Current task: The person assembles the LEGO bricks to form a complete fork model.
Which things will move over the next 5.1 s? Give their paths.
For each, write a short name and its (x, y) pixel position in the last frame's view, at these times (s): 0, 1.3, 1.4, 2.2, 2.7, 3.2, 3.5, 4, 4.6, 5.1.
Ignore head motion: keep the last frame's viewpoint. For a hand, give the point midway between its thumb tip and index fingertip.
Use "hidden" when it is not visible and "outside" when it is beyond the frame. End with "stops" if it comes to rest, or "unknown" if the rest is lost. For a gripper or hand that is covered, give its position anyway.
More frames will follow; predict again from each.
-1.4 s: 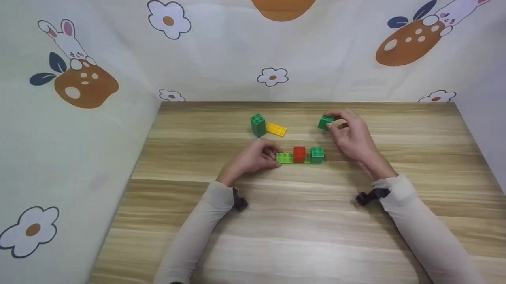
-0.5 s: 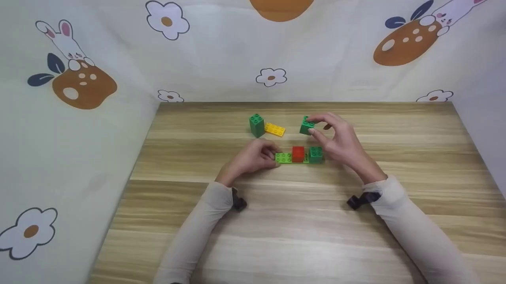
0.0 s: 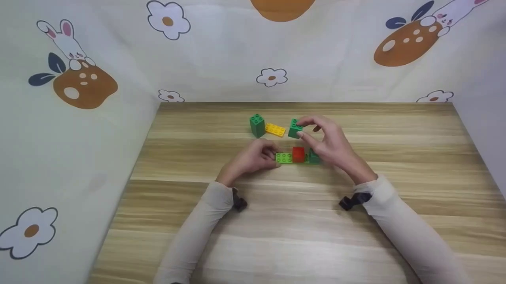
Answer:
small green LEGO brick: (296, 129) (282, 152) stops
right hand: (294, 132) (279, 157) (280, 157) (279, 158) (279, 158) (280, 158) (279, 158) (279, 159) (279, 159) (279, 154)

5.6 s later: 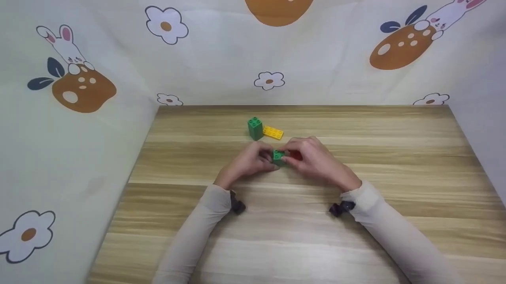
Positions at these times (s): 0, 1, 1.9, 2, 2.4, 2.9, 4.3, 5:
lime LEGO plate with red and green bricks: (296, 157) (296, 157) (297, 158) (297, 157) (295, 145) (292, 140) (291, 135) (292, 136)
small green LEGO brick: (278, 158) (278, 158) (279, 154) (280, 153) (276, 143) (273, 137) (271, 132) (272, 132)
yellow LEGO plate: (273, 133) (273, 133) (273, 133) (273, 133) (273, 133) (272, 128) hidden (293, 163)
left hand: (273, 167) (274, 166) (277, 164) (277, 162) (272, 153) (268, 146) (267, 141) (268, 141)
right hand: (276, 159) (276, 158) (299, 131) (303, 129) (303, 138) (285, 141) (294, 144) (298, 167)

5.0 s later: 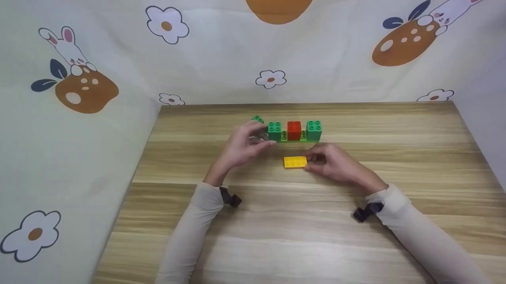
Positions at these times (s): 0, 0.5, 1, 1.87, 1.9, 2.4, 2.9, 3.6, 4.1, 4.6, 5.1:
lime LEGO plate with red and green bricks: (294, 134) (296, 134) (298, 136) (299, 149) (299, 149) (297, 155) stops
small green LEGO brick: (274, 131) (276, 131) (279, 133) (280, 148) (280, 148) (279, 154) stops
left hand: (270, 140) (273, 140) (274, 141) (276, 157) (276, 158) (274, 164) stops
right hand: (300, 166) (300, 166) (312, 148) (317, 153) (317, 154) (314, 160) (314, 165) stops

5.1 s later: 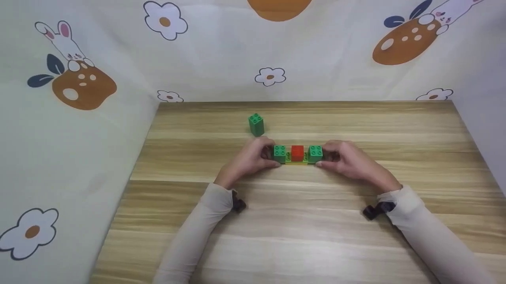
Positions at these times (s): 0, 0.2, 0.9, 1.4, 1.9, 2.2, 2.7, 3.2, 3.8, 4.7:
lime LEGO plate with red and green bricks: (297, 156) (297, 156) (297, 156) (297, 156) (296, 156) (297, 156) (297, 156) (297, 156) (296, 152) (306, 134)
small green LEGO brick: (280, 153) (279, 153) (280, 154) (280, 154) (279, 154) (279, 154) (279, 154) (279, 154) (278, 152) (285, 132)
yellow LEGO plate: (296, 164) (296, 164) (295, 164) (295, 165) (295, 164) (295, 165) (295, 165) (297, 164) (297, 160) (305, 146)
tall green LEGO block: (256, 125) (256, 125) (256, 125) (256, 125) (256, 125) (256, 125) (256, 125) (256, 124) (262, 126) (294, 150)
left hand: (275, 162) (276, 163) (276, 163) (275, 163) (275, 163) (276, 159) (256, 120) (254, 123) (259, 125) (290, 147)
right hand: (315, 166) (317, 166) (317, 166) (317, 166) (317, 165) (314, 164) (314, 164) (315, 165) (315, 155) (324, 143)

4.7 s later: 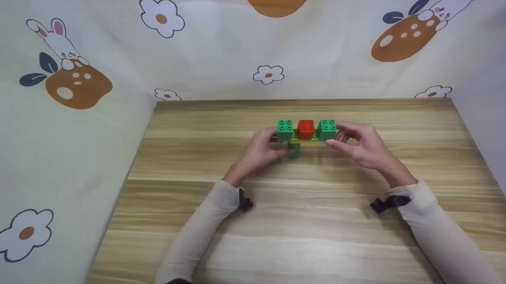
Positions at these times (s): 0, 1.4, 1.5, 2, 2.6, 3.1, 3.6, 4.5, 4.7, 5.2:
left hand: (289, 146) (275, 142) (274, 143) (275, 143) (274, 142) (274, 140) (273, 142) (272, 142) (273, 138) (275, 129)
right hand: (324, 141) (318, 141) (318, 141) (318, 142) (318, 138) (319, 142) (318, 141) (318, 142) (319, 140) (322, 129)

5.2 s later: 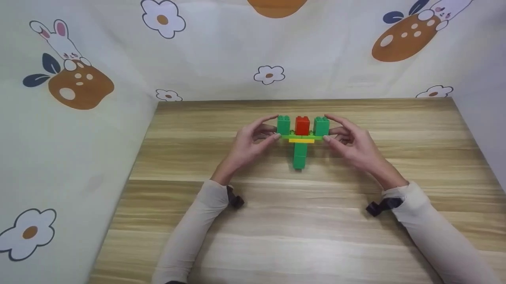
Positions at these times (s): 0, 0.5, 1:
small green LEGO brick: (283, 125) (286, 129) (286, 136)
tall green LEGO block: (300, 155) (304, 159) (308, 163)
left hand: (276, 129) (278, 136) (279, 143)

